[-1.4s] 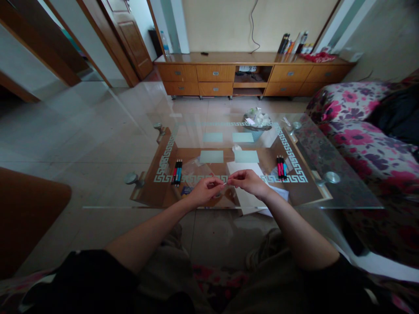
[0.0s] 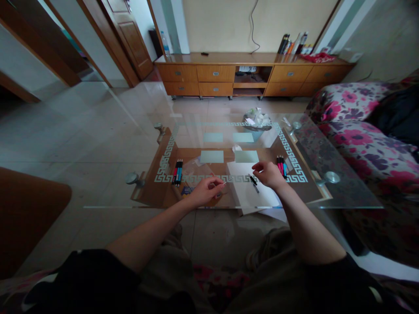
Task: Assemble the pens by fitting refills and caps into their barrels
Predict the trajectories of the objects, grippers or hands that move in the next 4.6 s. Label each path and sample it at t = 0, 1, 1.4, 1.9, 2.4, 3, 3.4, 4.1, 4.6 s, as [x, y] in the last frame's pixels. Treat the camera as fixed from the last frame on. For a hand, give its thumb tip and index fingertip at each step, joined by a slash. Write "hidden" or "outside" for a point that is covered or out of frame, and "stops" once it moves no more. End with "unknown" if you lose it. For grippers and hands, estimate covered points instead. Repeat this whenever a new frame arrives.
black pen grip cap: [253, 181] [241, 171] [236, 170] [235, 172] [231, 178] [228, 182] stops
right hand: [255, 173]/[253, 170] [244, 166]/[245, 164] [241, 167]/[243, 165] [240, 169]/[242, 167] [237, 174]/[236, 173] [235, 180]/[233, 177] stops

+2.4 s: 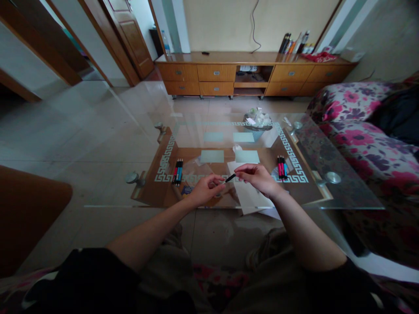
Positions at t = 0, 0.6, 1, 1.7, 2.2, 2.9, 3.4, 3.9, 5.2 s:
right hand: [236, 174]/[235, 173] [235, 180]/[233, 177] [234, 181]/[233, 179] [233, 180]/[232, 178] [233, 179]/[232, 177] [232, 180]/[232, 180] [233, 179]/[232, 179] [233, 179]/[232, 180] [232, 182]/[230, 180]

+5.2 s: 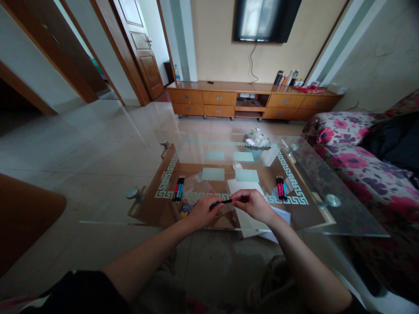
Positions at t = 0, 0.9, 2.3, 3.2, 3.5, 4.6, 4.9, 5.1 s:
blue pen barrel: [215, 204] [215, 206] [217, 204] [224, 203] [226, 204] [252, 181] [294, 180] [289, 186]
black pen grip cap: [227, 201] [227, 203] [226, 202] [234, 200] [236, 196] [247, 194] [294, 192] [292, 193]
left hand: [224, 205]/[226, 203] [224, 207]/[226, 204] [223, 206]/[224, 202] [223, 205]/[223, 203] [224, 210]/[229, 199] [227, 220]/[236, 209] [221, 213]/[226, 207] [222, 214]/[225, 213]
right hand: [232, 203]/[231, 200] [231, 199]/[234, 211] [231, 200]/[234, 209] [237, 193]/[245, 212] [239, 190]/[241, 202] [249, 188]/[246, 185] [293, 185]/[294, 181] [293, 192]/[293, 189]

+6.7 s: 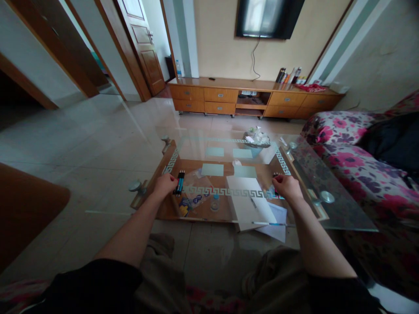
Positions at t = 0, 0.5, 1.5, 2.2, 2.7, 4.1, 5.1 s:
left hand: [176, 181]/[175, 182] [179, 183]/[177, 184] [218, 194]/[224, 192] [219, 185]/[216, 185] [222, 192]/[220, 189] [221, 196]/[225, 192] [220, 196]/[224, 192]
right hand: [274, 180]/[274, 182] [269, 180]/[270, 183] [235, 187]/[234, 195] [237, 182]/[235, 193] [236, 183]/[236, 196] [232, 185]/[232, 198] [234, 185]/[233, 194]

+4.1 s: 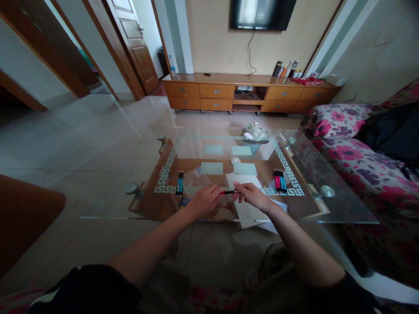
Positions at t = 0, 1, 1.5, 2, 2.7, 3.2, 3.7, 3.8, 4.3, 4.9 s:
black pen grip cap: [229, 192] [229, 191] [228, 194] [228, 192] [229, 188] [235, 183] [243, 183] [243, 184] [247, 192] hidden
right hand: [232, 185]/[233, 198] [234, 184]/[234, 193] [232, 195]/[234, 196] [232, 194]/[233, 194] [234, 190]/[234, 186] [240, 181]/[239, 178] [247, 177]/[246, 175] [245, 179]/[244, 177] [247, 189]/[246, 185] [232, 185]/[231, 182]

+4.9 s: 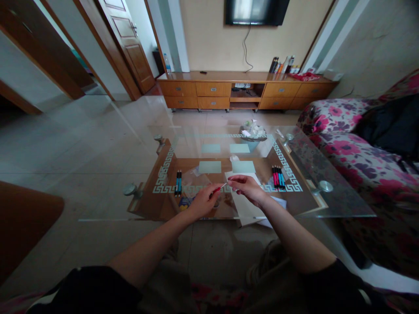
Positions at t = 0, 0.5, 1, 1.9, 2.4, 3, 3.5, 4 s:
pink pen barrel: [216, 190] [217, 190] [215, 190] [214, 198] [212, 198] [211, 197] [209, 193] [207, 188]
thin white pen refill: [225, 183] [226, 183] [228, 182] [236, 178] [235, 186] [234, 186] [235, 186] [233, 190]
left hand: [220, 192]/[226, 186] [221, 193]/[227, 186] [219, 192]/[225, 187] [220, 192]/[222, 187] [216, 193]/[218, 193] [216, 193]/[216, 185] [214, 188]/[212, 183] [211, 188]/[209, 186]
right hand: [229, 183]/[229, 180] [232, 178]/[231, 178] [235, 176]/[235, 176] [238, 174]/[238, 177] [235, 186]/[235, 188] [235, 187]/[235, 189] [236, 189]/[235, 189] [235, 191]/[236, 192]

